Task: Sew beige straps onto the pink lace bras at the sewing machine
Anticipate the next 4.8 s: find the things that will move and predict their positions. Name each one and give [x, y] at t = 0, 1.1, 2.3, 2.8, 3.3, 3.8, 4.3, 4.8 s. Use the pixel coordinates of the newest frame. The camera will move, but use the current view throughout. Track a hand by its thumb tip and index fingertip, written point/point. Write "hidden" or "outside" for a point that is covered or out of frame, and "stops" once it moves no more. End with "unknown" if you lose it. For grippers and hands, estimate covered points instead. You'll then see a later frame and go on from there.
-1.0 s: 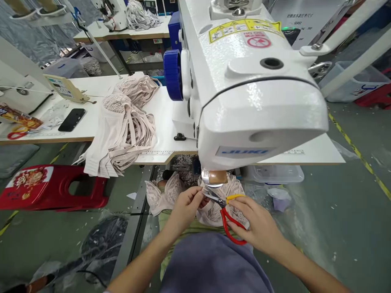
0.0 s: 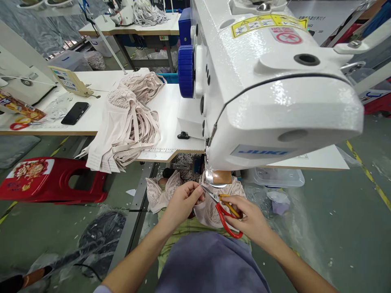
red and yellow handled scissors: [222, 208] hidden hidden [274, 144] stops
pink lace bra: [211, 208] [231, 211] [237, 201] [238, 196] [235, 193] [241, 194] [237, 200] [228, 214]
left hand: [206, 187]/[203, 197] [239, 208]/[230, 216] [215, 182]/[214, 177] [213, 183]/[211, 177] [210, 178]/[210, 176] [215, 179]/[215, 176] [209, 182]/[213, 180] [216, 204]/[216, 206]
right hand: [227, 212]/[219, 201] [238, 201]/[223, 190] unknown

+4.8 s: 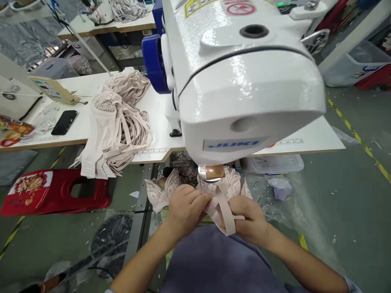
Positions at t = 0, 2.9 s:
pink lace bra: [222, 208] [236, 219]
right hand: [224, 220]/[218, 221] [235, 191]/[224, 193]

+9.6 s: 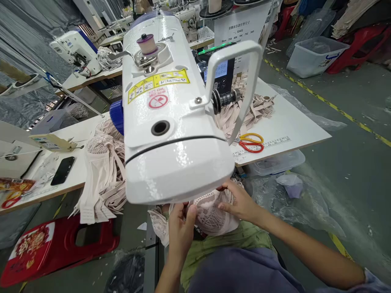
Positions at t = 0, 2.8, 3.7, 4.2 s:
pink lace bra: [213, 213] [207, 217] [201, 215] [201, 217]
right hand: [220, 205]/[215, 191] [209, 211]/[206, 207] [224, 210]/[222, 213] [216, 217]/[216, 221]

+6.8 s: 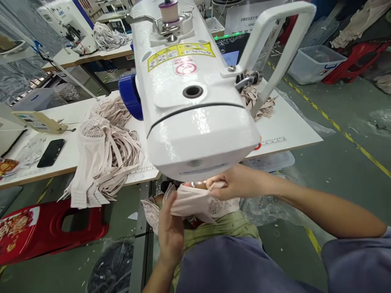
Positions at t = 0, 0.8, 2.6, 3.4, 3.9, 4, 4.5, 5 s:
pink lace bra: [197, 202] [207, 197] [218, 206] [223, 204] [215, 198] [214, 197] [244, 239] [211, 208]
left hand: [182, 234]/[178, 192] [203, 202]/[208, 182] [204, 196]/[203, 177] [202, 199]/[203, 179] [204, 200]/[189, 180] [205, 200]/[184, 180] [225, 240]/[231, 222] [200, 199]/[200, 213]
right hand: [216, 195]/[218, 198] [212, 180]/[207, 182] unknown

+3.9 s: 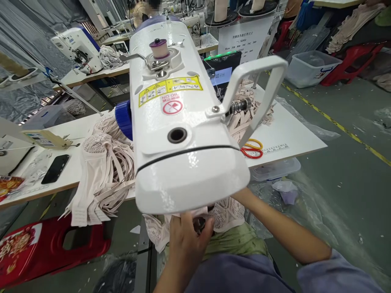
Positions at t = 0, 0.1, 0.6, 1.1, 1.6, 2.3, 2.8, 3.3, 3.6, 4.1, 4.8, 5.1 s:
red and yellow handled scissors: [248, 148] [248, 148] [248, 148] [248, 148] [248, 148] [248, 148] [246, 152] [233, 244] [218, 246] [220, 249] [193, 248] [199, 245]
pink lace bra: [217, 215] [215, 214] [250, 263] [213, 226] [208, 222] [212, 221] [216, 222] [213, 223] [211, 226] [206, 225] [198, 225] [198, 226]
left hand: [206, 217]/[189, 196] [207, 217]/[184, 196] [229, 264]/[235, 244] [202, 217]/[203, 231] [203, 220]/[207, 232] [207, 219]/[207, 231] [208, 216]/[206, 226] [201, 213]/[202, 223] [205, 217]/[204, 228] [190, 218]/[197, 224] [191, 219]/[192, 231] [188, 219]/[189, 232]

